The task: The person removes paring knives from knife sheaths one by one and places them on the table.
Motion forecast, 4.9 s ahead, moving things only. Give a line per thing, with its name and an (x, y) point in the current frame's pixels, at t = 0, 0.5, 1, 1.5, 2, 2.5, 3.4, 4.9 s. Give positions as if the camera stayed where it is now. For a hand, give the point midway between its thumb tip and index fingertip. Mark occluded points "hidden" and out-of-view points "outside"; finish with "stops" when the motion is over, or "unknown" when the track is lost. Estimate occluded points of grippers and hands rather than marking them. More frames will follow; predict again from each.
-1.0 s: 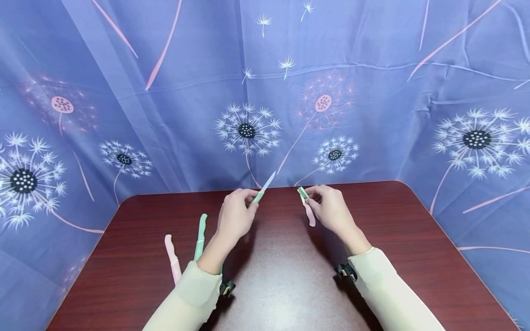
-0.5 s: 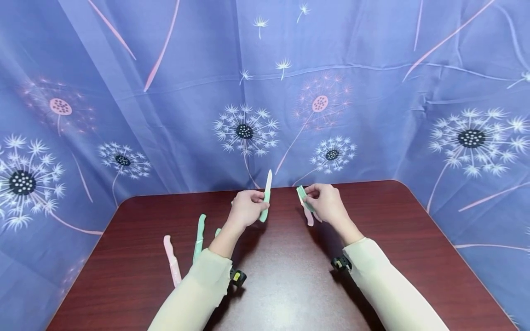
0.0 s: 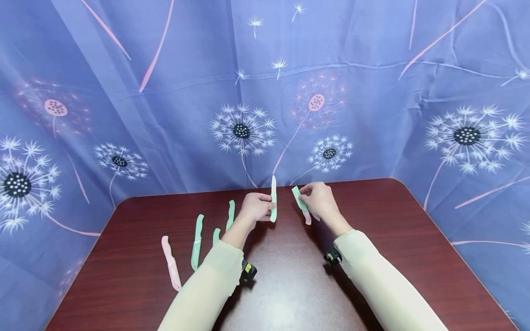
green-handled paring knife: (274, 199) (279, 203) (282, 205) stops
green knife sheath: (299, 200) (294, 203) (293, 207) stops
left hand: (278, 203) (283, 206) (285, 208) (286, 209) (286, 209) (285, 209) (265, 201) (237, 210)
right hand: (303, 194) (298, 197) (299, 203) (299, 200) (299, 204) (300, 203) (290, 204) (266, 225)

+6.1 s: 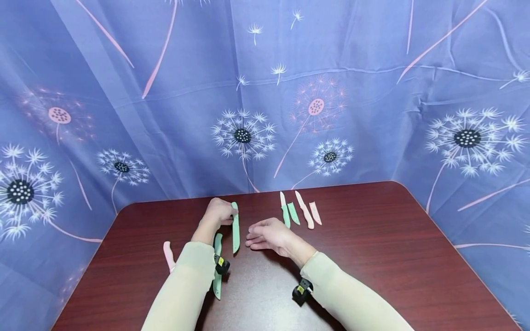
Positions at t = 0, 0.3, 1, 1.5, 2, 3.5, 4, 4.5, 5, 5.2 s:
green-handled paring knife: (236, 222) (238, 222) (244, 220) (247, 218) (251, 217) (260, 220) (264, 219) stops
green knife sheath: (236, 239) (240, 239) (249, 238) (255, 237) (266, 236) (276, 222) stops
left hand: (238, 210) (240, 209) (242, 206) (244, 205) (247, 206) (266, 222) (264, 220) stops
right hand: (252, 231) (248, 231) (249, 231) (255, 230) (264, 230) (284, 223) stops

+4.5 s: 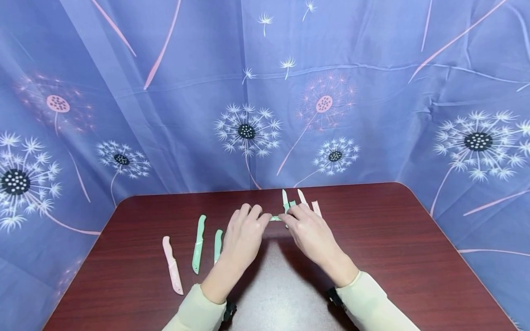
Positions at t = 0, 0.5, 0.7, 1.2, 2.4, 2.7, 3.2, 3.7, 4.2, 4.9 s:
green-handled paring knife: (272, 218) (272, 217) (272, 217) (270, 217) (267, 215) (266, 215) (263, 213) (261, 212) (258, 210) (254, 202)
green knife sheath: (279, 218) (280, 217) (280, 217) (281, 216) (285, 214) (286, 213) (290, 212) (291, 210) (294, 206) (296, 201)
left hand: (266, 219) (266, 217) (265, 217) (264, 217) (260, 214) (259, 214) (257, 212) (255, 211) (252, 209) (252, 207)
right hand: (286, 220) (287, 219) (287, 219) (290, 218) (293, 214) (295, 213) (296, 212) (299, 210) (300, 209) (298, 203)

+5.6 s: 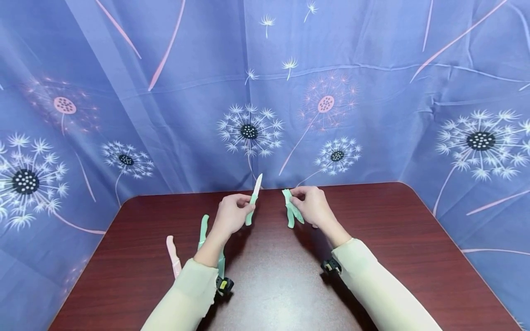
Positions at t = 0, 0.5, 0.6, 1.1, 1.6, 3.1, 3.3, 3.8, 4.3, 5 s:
green-handled paring knife: (254, 199) (259, 201) (259, 201) (263, 206) (266, 210) stops
green knife sheath: (292, 204) (286, 203) (285, 204) (280, 207) (277, 209) hidden hidden (277, 212) stops
left hand: (256, 202) (262, 204) (263, 205) (267, 209) (268, 211) (271, 213) (271, 213) (264, 204) (255, 205) (230, 220)
right hand: (292, 196) (289, 196) (289, 196) (285, 199) (285, 203) (279, 204) (279, 203) (282, 200) (280, 209) (270, 232)

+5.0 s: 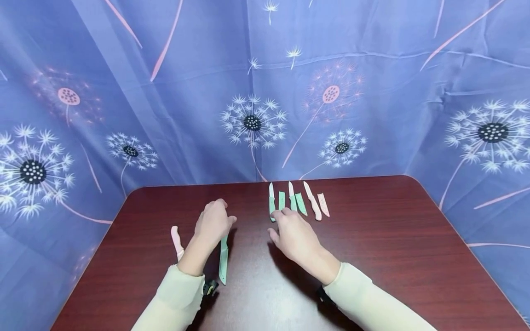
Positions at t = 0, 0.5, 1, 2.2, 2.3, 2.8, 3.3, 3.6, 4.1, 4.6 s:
green-handled paring knife: (224, 246) (224, 246) (225, 247) (220, 240) (221, 238) (231, 231) (247, 222) (258, 218) (270, 214) (273, 210)
green knife sheath: (224, 267) (224, 267) (225, 267) (231, 261) (233, 259) (243, 251) (258, 243) (270, 239) (284, 230) (284, 220)
left hand: (233, 212) (231, 229) (232, 231) (234, 223) (234, 221) (240, 212) (248, 207) (252, 205) (260, 206) (268, 212)
right hand: (273, 224) (264, 238) (250, 250) (237, 255) (237, 254) (245, 247) (260, 241) (271, 235) (284, 229) (290, 223)

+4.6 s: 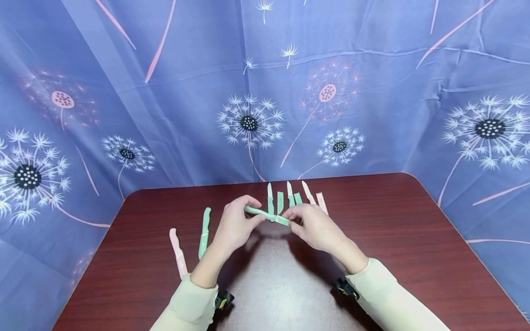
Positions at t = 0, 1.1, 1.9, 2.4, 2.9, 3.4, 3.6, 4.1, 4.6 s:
green-handled paring knife: (266, 214) (272, 208) stops
green knife sheath: (282, 221) (282, 209) (282, 206) stops
right hand: (289, 223) (292, 209) stops

